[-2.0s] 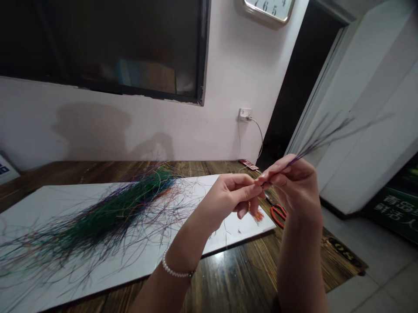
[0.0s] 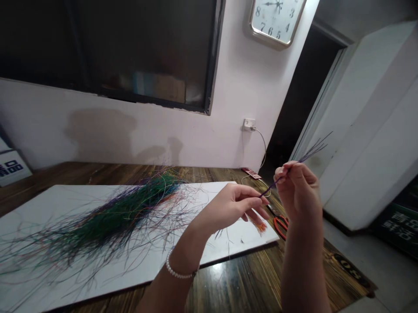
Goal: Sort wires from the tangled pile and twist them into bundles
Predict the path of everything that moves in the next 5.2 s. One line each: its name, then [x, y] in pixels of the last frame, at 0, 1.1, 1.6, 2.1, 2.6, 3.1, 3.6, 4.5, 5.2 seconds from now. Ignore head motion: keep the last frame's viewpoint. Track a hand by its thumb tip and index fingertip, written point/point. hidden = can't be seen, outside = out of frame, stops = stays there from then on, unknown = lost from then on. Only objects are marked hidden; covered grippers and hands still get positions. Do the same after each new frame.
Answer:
purple wire bundle: [273, 183] [264, 171] [257, 177] [236, 184] [219, 190] [199, 191] [188, 199] [184, 204] [180, 205]
left hand: [265, 202]/[270, 208] [260, 184]/[261, 179] [248, 179]/[248, 170] [237, 169]/[237, 164] [223, 167]/[223, 164] [209, 177]/[208, 178] [194, 172]/[195, 171] [190, 174]/[187, 174] [190, 176]/[186, 174]
right hand: [293, 164]/[287, 169] [265, 171]/[260, 171] [256, 172]/[258, 174] [233, 195]/[236, 195] [230, 198]/[228, 193] [205, 168]/[202, 169] [191, 164]/[186, 174] [187, 167]/[186, 170] [196, 167]/[194, 171]

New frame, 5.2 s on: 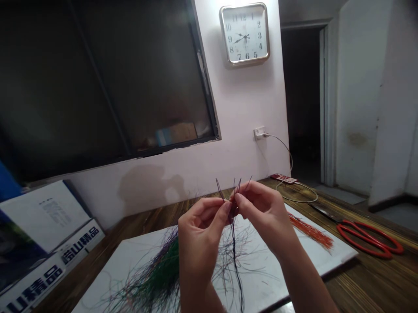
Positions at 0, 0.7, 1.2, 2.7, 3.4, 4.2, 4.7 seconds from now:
purple wire bundle: [233, 237] [235, 237] [235, 237] [229, 224] [233, 229] [222, 205] [221, 204]
left hand: [232, 206]/[227, 205] [228, 203]/[226, 203] [231, 204]/[227, 203] [215, 198]/[212, 200] [219, 200]/[215, 199] [195, 198]/[187, 198] [211, 197]/[204, 198]
right hand: [234, 196]/[234, 201] [232, 200]/[230, 203] [231, 204]/[230, 203] [245, 188]/[243, 186] [248, 184]/[244, 182] [227, 212]/[228, 212] [231, 206]/[226, 211]

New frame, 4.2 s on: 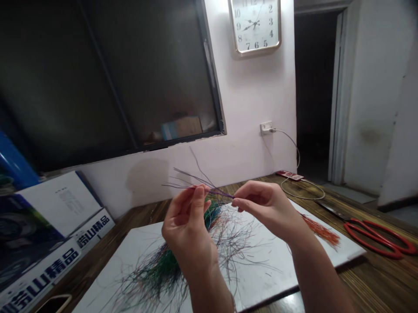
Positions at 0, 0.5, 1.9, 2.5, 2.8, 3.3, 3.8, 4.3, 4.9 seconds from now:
purple wire bundle: [229, 197] [227, 196] [223, 196] [221, 195] [236, 186] [236, 184] [237, 187] [235, 191] [238, 185]
left hand: [202, 188]/[194, 189] [217, 188]/[211, 189] [209, 185]/[205, 189] [212, 183]/[206, 183] [230, 188]/[231, 188] [235, 189]/[237, 190] [233, 185]/[237, 191] [231, 189]/[234, 198] [237, 188]/[239, 190]
right hand: [233, 204]/[234, 204] [237, 198]/[232, 203] [231, 202]/[227, 201] [234, 202]/[223, 206] [239, 194]/[237, 189] [242, 191]/[238, 191] [239, 194]/[239, 191] [236, 197]/[238, 194] [236, 197]/[242, 188]

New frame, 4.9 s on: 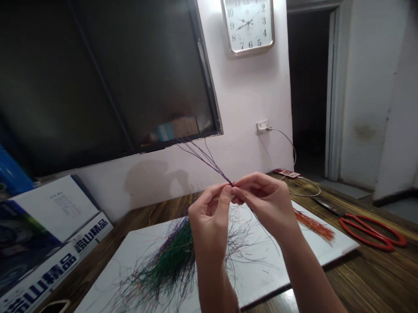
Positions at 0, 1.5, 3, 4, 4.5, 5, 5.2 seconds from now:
purple wire bundle: [233, 185] [225, 189] [222, 190] [218, 188] [218, 188] [213, 191] [213, 194]
left hand: [231, 189]/[234, 190] [229, 193]/[225, 190] [227, 192]/[229, 191] [228, 192]/[227, 190] [226, 192]/[225, 189] [209, 190]/[207, 192] [208, 189]/[207, 193]
right hand: [231, 197]/[236, 189] [245, 190]/[243, 194] [238, 195]/[237, 197] [244, 190]/[246, 197] [246, 189]/[248, 197] [242, 197]/[241, 200] [240, 200]/[240, 202]

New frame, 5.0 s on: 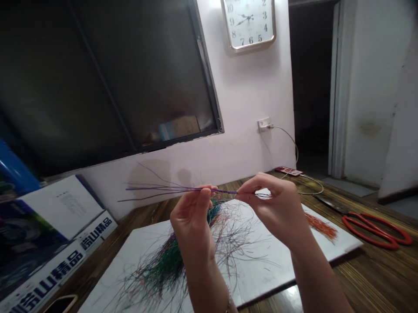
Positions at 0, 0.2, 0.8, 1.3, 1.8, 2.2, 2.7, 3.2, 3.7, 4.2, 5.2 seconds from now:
purple wire bundle: [212, 190] [212, 193] [214, 197] [216, 193] [226, 190] [227, 189] [228, 193] [228, 193] [234, 188] stops
left hand: [208, 189]/[207, 191] [207, 188]/[207, 192] [207, 191]/[207, 197] [206, 186]/[204, 192] [219, 185]/[217, 191] [222, 185]/[220, 191] [222, 185]/[222, 192] [217, 183]/[216, 185] [226, 181]/[224, 188] [227, 184]/[226, 187] [215, 185]/[215, 190]
right hand: [242, 196]/[240, 198] [240, 199]/[240, 201] [238, 202]/[240, 202] [233, 205]/[237, 202] [229, 199]/[230, 195] [233, 197]/[232, 196] [235, 200]/[236, 201] [233, 202]/[235, 202] [239, 194]/[231, 190] [244, 193]/[233, 198] [245, 190]/[237, 197]

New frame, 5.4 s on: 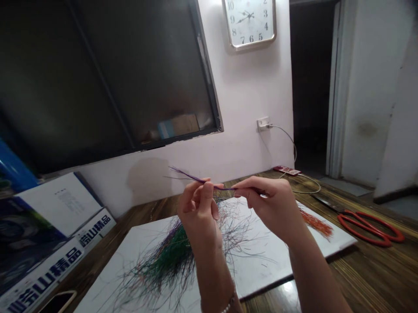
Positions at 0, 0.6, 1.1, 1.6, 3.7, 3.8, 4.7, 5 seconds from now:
purple wire bundle: [228, 189] [232, 178] [223, 175] [240, 172] hidden hidden [298, 203] [298, 203]
single thin dark wire: hidden hidden hidden hidden hidden hidden [233, 179] [239, 191]
left hand: [211, 181]/[210, 182] [216, 180]/[214, 178] [211, 176]/[208, 179] [223, 173]/[217, 176] [229, 215]/[231, 213] [229, 214]/[231, 212] [239, 189]/[232, 191] [241, 193]/[237, 188]
right hand: [242, 189]/[234, 195] [244, 183]/[241, 183] [245, 178]/[244, 171] [234, 188]/[228, 186] [290, 182]/[287, 184] unknown

